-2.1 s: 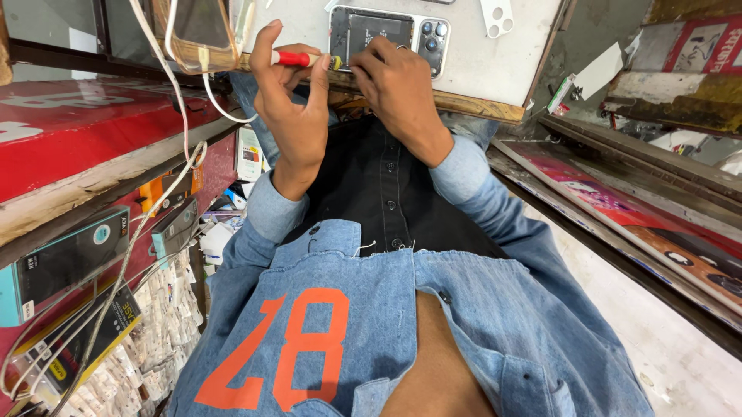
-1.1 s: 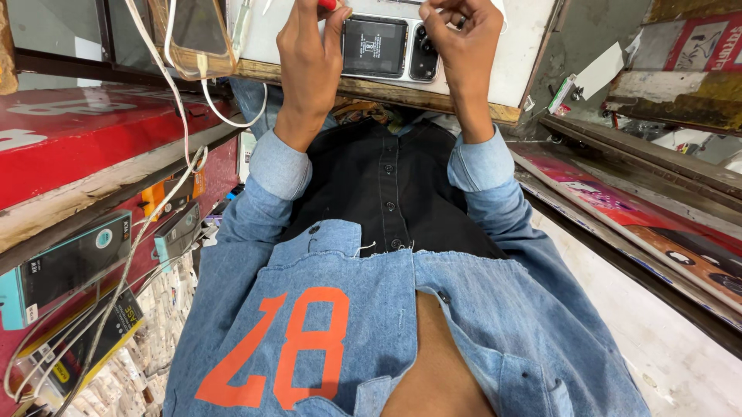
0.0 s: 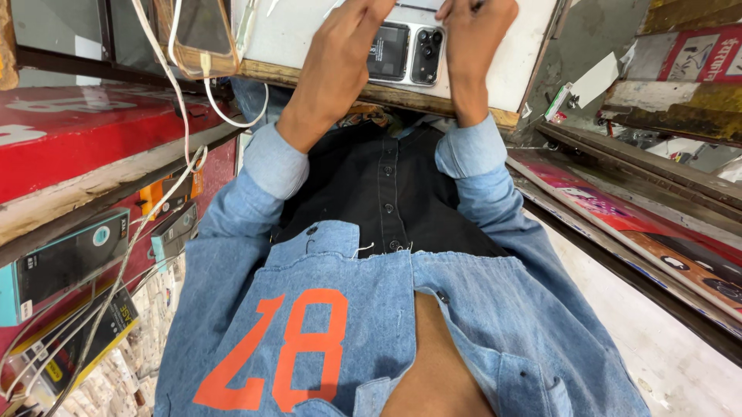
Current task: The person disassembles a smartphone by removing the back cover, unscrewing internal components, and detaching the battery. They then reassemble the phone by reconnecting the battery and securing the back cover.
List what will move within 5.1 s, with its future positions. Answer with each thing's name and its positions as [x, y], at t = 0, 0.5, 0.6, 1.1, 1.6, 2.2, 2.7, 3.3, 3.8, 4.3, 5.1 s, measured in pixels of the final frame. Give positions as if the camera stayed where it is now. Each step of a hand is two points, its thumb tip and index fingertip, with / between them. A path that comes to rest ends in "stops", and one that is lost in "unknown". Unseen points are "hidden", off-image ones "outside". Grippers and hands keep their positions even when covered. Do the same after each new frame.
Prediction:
silver smartphone with exposed battery: [385, 51] [387, 51] [383, 49] [379, 54] [381, 52] [380, 52] [386, 52] [386, 52] [386, 52] [387, 53] [430, 49]
red screwdriver with yellow tip: hidden hidden hidden [346, 3] [332, 0] [308, 2] [319, 4] [357, 4] [302, 15] [304, 14] [307, 12]
right hand: outside/[452, 5] [421, 33]/[400, 28] [411, 25]/[391, 13] [375, 27]/[373, 7] [371, 28]/[372, 6] [381, 18]/[385, 14] outside/[461, 5] outside/[462, 3] [449, 14]/[460, 16] [412, 71]/[447, 27] [488, 46]/[504, 2]

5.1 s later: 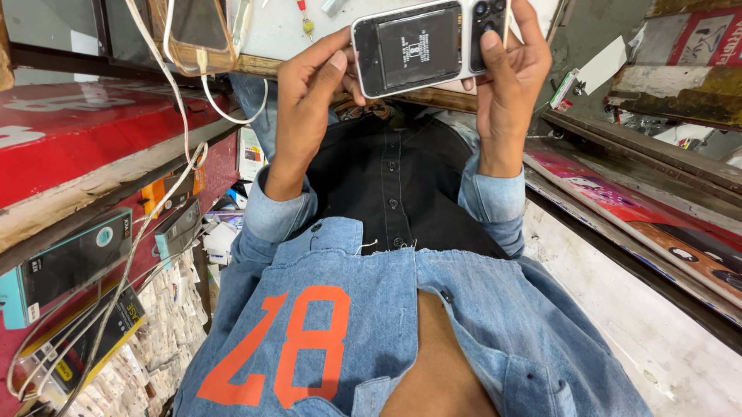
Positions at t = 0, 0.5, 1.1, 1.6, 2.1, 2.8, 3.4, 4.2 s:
silver smartphone with exposed battery: [429, 46] [437, 55] [428, 68] [444, 61] [426, 72] [452, 75] [449, 84] [454, 87]
left hand: [342, 57]/[358, 26] [351, 67]/[347, 31] [356, 54]/[348, 57] [352, 50]/[358, 38] [354, 55]/[348, 58] [362, 62]/[366, 52] [370, 64]/[364, 61] [374, 100]/[377, 84]
right hand: [489, 40]/outside [495, 58]/[528, 5] [470, 78]/[517, 26] [501, 68]/[531, 23] [430, 103]/[493, 22] [438, 104]/[500, 34] [427, 108]/[484, 47] [455, 102]/[489, 28]

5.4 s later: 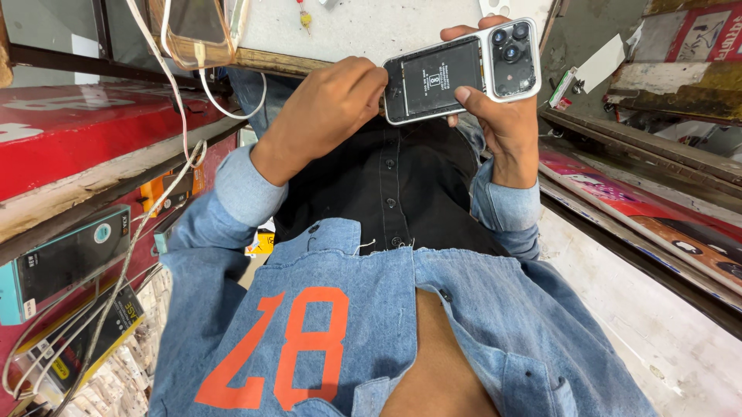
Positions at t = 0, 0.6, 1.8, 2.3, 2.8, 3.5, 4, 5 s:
silver smartphone with exposed battery: [460, 75] [468, 68] [469, 95] [472, 79] [464, 74] [468, 68] [467, 78] [461, 82]
left hand: [378, 97]/[380, 80] [346, 75]/[356, 74] [422, 115]/[420, 72] [441, 125]/[441, 102] [424, 106]/[428, 77] [431, 106]/[435, 73] [432, 116]/[441, 71] [435, 110]/[443, 48]
right hand: [460, 95]/[485, 22] [469, 89]/[497, 17] [558, 53]/[452, 47] [522, 50]/[492, 22] [492, 41]/[502, 22] [503, 29]/outside [511, 32]/[499, 33] [493, 45]/[483, 47]

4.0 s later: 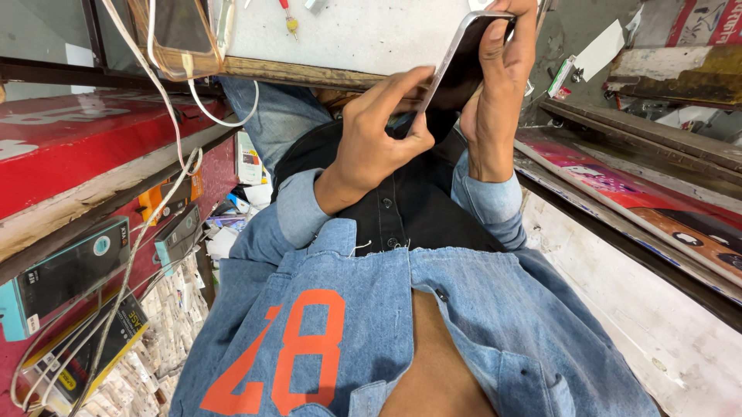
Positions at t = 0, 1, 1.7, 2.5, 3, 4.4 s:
silver smartphone with exposed battery: [457, 75] [450, 79] [440, 95] [433, 135] [415, 129] [380, 171]
left hand: [423, 115]/[429, 70] [425, 109]/[429, 46] [426, 110]/[435, 56] [417, 135]/[415, 120] [387, 133]/[388, 106] [376, 142]/[374, 138]
right hand: [499, 27]/[489, 27] [481, 41]/[472, 43] [464, 62]/[455, 70] [450, 112]/[446, 107] [383, 152]/[425, 90] [368, 199]/[392, 106]

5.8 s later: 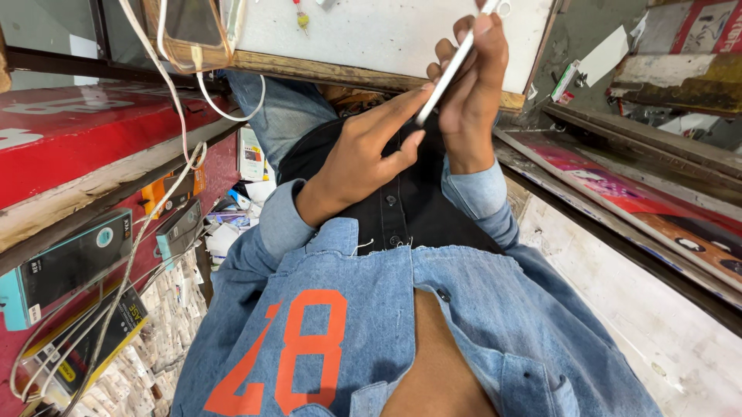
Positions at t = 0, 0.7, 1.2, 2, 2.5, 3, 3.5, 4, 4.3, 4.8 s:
silver smartphone with exposed battery: [457, 63] [508, 58] [522, 53] [538, 57] [523, 58] [541, 50] [546, 58] [544, 51] [527, 41] [498, 50]
small gray metal blade: [326, 2] [400, 54] [460, 96] [466, 98] [455, 103] [450, 93] hidden hidden hidden outside
left hand: [415, 133]/[423, 88] outside [451, 105]/[452, 87] [453, 106]/[455, 95] [442, 110]/[446, 93] [437, 115]/[448, 91] [430, 104]/[435, 84] [427, 90]/[427, 74] outside [434, 62]/[436, 50]
right hand: [488, 34]/[483, 1] [535, 63]/[517, 14] [530, 70]/[537, 12] [536, 75]/[544, 27] [524, 76]/[521, 28] [523, 69]/[551, 29] [521, 69]/[580, 31] [526, 59]/[576, 27] [518, 39]/[570, 4] [483, 35]/outside

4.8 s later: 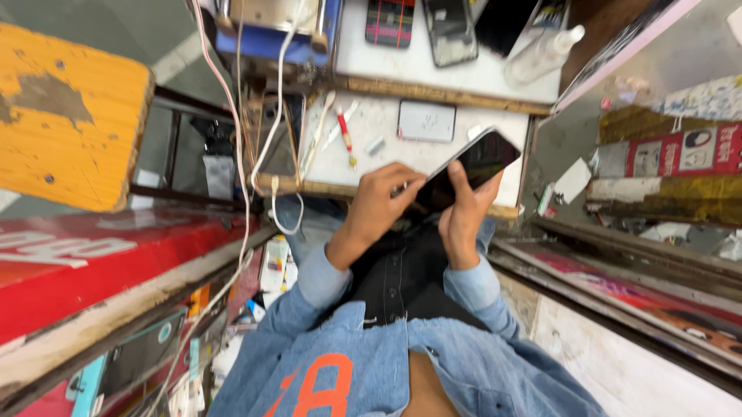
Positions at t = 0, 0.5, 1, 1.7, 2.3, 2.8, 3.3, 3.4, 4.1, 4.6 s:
silver smartphone with exposed battery: [464, 173] [461, 169] [472, 166] [482, 168] [469, 171] [452, 165] [449, 171] [448, 171] [454, 180] [456, 178]
left hand: [419, 182]/[420, 175] [418, 185]/[423, 174] [433, 181]/[436, 169] [440, 188]/[438, 178] [429, 190]/[429, 187] [422, 187]/[420, 186] [418, 190]/[417, 189] [419, 191]/[417, 189] [424, 202]/[422, 202] [422, 198]/[425, 193]
right hand: [452, 164]/[491, 141] [451, 159]/[476, 141] [462, 156]/[483, 141] [472, 159]/[491, 136] [462, 162]/[477, 136] [445, 158]/[457, 141] [441, 162]/[456, 139] [442, 163]/[457, 142] [446, 170]/[457, 150] [450, 168]/[462, 148]

